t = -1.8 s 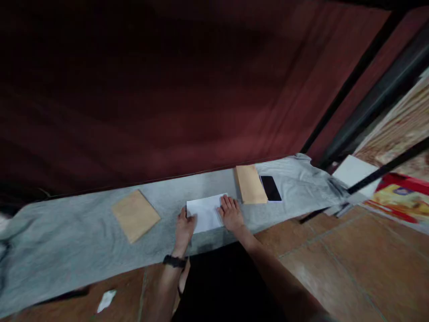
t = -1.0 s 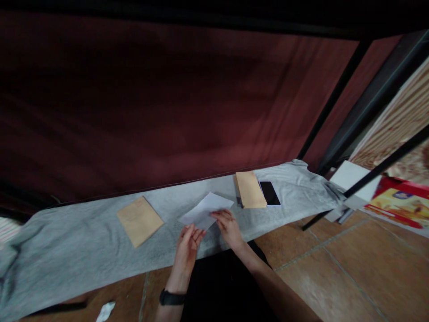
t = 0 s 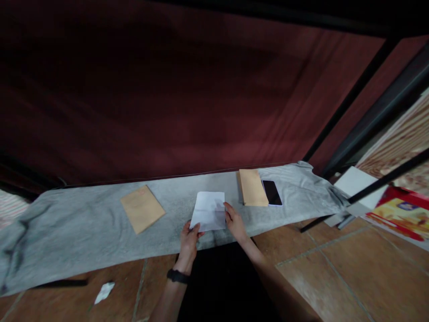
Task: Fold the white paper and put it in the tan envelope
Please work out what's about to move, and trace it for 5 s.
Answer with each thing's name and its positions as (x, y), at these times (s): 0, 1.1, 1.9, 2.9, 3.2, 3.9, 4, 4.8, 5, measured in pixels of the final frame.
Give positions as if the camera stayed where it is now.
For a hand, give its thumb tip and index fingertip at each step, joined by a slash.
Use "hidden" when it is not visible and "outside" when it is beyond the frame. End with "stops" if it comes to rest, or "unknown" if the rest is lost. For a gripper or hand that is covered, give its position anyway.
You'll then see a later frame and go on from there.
left hand: (202, 223)/(197, 222) (210, 213)/(209, 205) (200, 232)/(200, 223) (199, 207)/(200, 211) (200, 208)/(199, 208) (200, 209)/(199, 208) (200, 209)/(199, 207) (212, 211)/(206, 200) (213, 211)/(206, 201)
right hand: (227, 215)/(222, 204) (228, 232)/(218, 222) (229, 224)/(221, 220) (229, 211)/(228, 211) (230, 212)/(229, 211) (215, 212)/(217, 201) (215, 212)/(216, 201) (220, 209)/(223, 199) (224, 208)/(226, 199)

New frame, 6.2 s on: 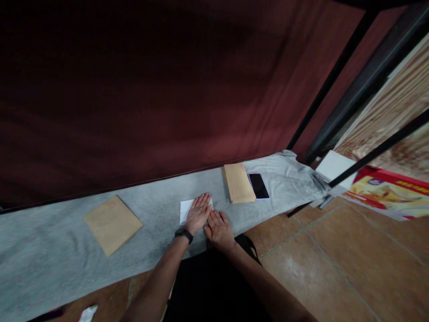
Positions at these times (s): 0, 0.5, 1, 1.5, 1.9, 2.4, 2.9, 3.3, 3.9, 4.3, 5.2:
white paper: (194, 209) (197, 210) (197, 210) (197, 210) (197, 210) (190, 196) (198, 213) stops
left hand: (211, 207)/(211, 197) (192, 223)/(188, 210) (192, 223)/(188, 211) (192, 224)/(190, 210) (192, 223)/(189, 210) (180, 224)/(168, 212) (189, 221)/(187, 210) (200, 220)/(201, 208) (198, 215)/(190, 204) (198, 214)/(190, 204) (204, 229)/(200, 215)
right hand: (205, 228)/(206, 214) (205, 228)/(205, 214) (213, 229)/(212, 216) (203, 219)/(201, 209) (203, 205)/(201, 197) (202, 193)/(200, 193) (208, 223)/(204, 219) (204, 214)/(201, 207) (210, 216)/(209, 204) (216, 227)/(211, 217) (218, 226)/(213, 219)

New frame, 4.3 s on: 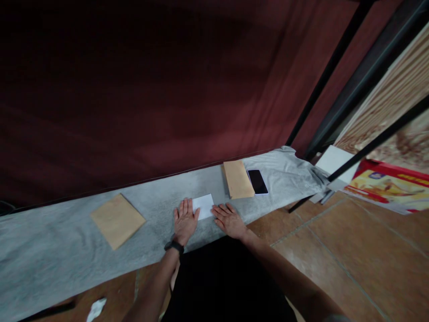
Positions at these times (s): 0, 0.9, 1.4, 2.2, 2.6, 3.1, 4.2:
left hand: (198, 210)/(190, 201) (204, 224)/(201, 211) (208, 218)/(203, 206) (196, 212)/(192, 201) (200, 213)/(192, 202) (198, 215)/(188, 205) (212, 234)/(203, 217)
right hand: (215, 222)/(211, 212) (218, 220)/(212, 215) (218, 220)/(212, 215) (201, 213)/(199, 204) (206, 210)/(207, 198) stops

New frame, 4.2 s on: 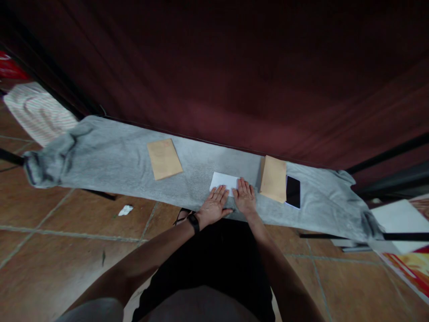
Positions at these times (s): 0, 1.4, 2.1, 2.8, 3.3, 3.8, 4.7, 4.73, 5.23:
white paper: (225, 184) (229, 184) (226, 183) (230, 184) (226, 184) (234, 187) (232, 189) stops
left hand: (231, 211)/(228, 193) (222, 186)/(220, 174) (224, 187)/(223, 176) (224, 187)/(223, 176) (222, 173)/(224, 174) (225, 191)/(229, 192) (232, 195)/(231, 183) (230, 194)/(228, 182) (222, 194)/(220, 182)
right hand: (235, 191)/(239, 180) (233, 202)/(235, 191) (233, 187)/(238, 178) (233, 206)/(236, 195) (233, 206)/(236, 195) (255, 201)/(255, 190) (238, 203)/(238, 194) (238, 202)/(238, 193) (238, 193)/(241, 183)

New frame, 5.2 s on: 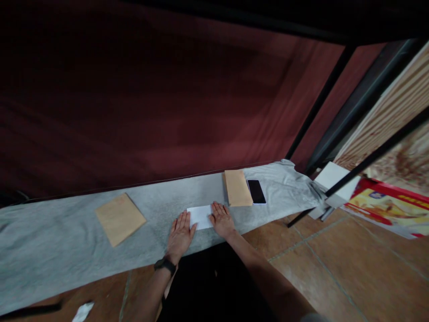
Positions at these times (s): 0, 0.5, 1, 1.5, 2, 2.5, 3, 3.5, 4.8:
white paper: (201, 217) (205, 221) (205, 207) (199, 220) (200, 219) (200, 219) (200, 220) (200, 219) (200, 217)
left hand: (195, 226)/(190, 214) (193, 223)/(191, 212) (191, 216)/(186, 211) (186, 220)/(180, 205) (210, 226)/(206, 213) (197, 228)/(191, 216) (198, 228)/(194, 215) (205, 232)/(204, 217) (201, 225)/(202, 211)
right hand: (210, 217)/(211, 206) (205, 235)/(206, 219) (214, 209)/(209, 203) (212, 220)/(210, 211) (209, 227)/(205, 214) (206, 221)/(207, 211) (207, 221)/(207, 209) (210, 221)/(207, 210) (198, 219)/(199, 209)

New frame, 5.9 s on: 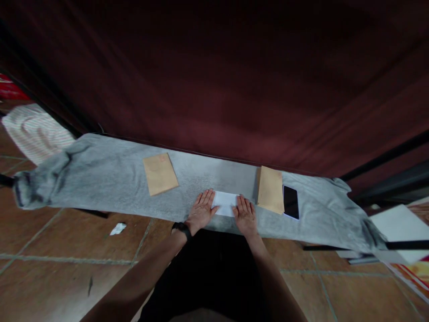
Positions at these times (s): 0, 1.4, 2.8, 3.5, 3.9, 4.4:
tan envelope: (160, 174) (160, 174) (159, 173) (192, 195) (205, 205) (212, 206)
left hand: (217, 207)/(215, 194) (226, 223)/(229, 208) (166, 196)/(167, 188) (204, 220)/(209, 216) (203, 224)/(211, 198) (205, 220)/(218, 195)
right hand: (235, 209)/(238, 197) (233, 220)/(235, 207) (228, 209)/(231, 198) (209, 208)/(204, 205) (224, 216)/(219, 212) (233, 215)/(230, 215)

